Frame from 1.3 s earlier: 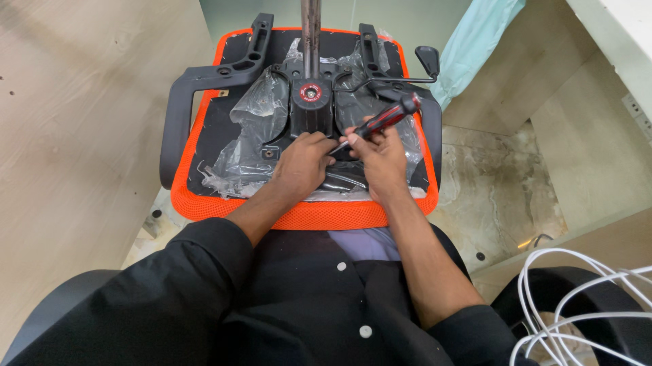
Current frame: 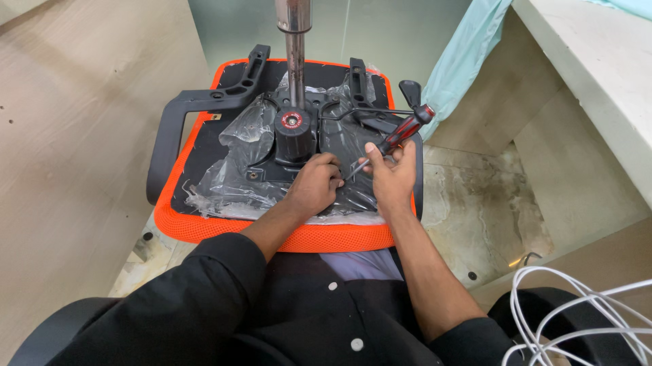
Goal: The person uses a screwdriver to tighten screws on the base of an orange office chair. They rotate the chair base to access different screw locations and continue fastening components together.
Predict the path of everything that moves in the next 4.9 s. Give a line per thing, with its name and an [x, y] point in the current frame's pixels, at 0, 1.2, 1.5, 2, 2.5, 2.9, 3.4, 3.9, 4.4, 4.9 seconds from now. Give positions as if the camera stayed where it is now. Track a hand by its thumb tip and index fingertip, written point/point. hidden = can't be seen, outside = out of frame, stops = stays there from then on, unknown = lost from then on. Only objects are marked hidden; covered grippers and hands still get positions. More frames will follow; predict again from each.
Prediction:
red and black screwdriver: [395, 137] [386, 140] [393, 148] [395, 154] [390, 151] [389, 140] [393, 143] [394, 148] stops
right hand: [371, 147]/[388, 139] [359, 149]/[368, 140] [355, 148]/[367, 148] [359, 148]/[362, 151] [354, 155]/[370, 149] [366, 154]/[376, 152] [367, 154]/[377, 147] [377, 151]/[378, 144] [362, 155]/[370, 147] [371, 154]/[380, 138]

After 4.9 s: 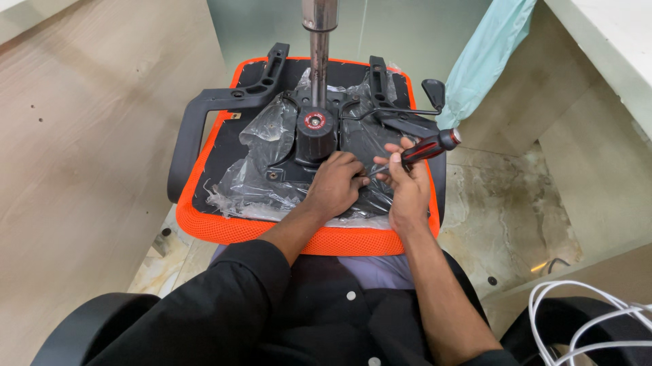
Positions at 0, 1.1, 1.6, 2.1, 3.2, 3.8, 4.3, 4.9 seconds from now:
red and black screwdriver: [418, 153] [420, 150] [419, 152] [414, 155] [415, 150] [415, 153] [411, 152] [356, 146]
left hand: [367, 181]/[362, 174] [366, 181]/[362, 175] [365, 185]/[361, 173] [365, 183]/[360, 174] [364, 178]/[360, 173] [365, 178]/[362, 173] [364, 178]/[364, 172] [348, 194]/[352, 176]
right hand: [395, 157]/[404, 139] [396, 156]/[405, 143] [388, 153]/[401, 148] [384, 156]/[400, 143] [384, 153]/[397, 145] [386, 156]/[396, 146] [373, 157]/[392, 155] [368, 172]/[373, 150]

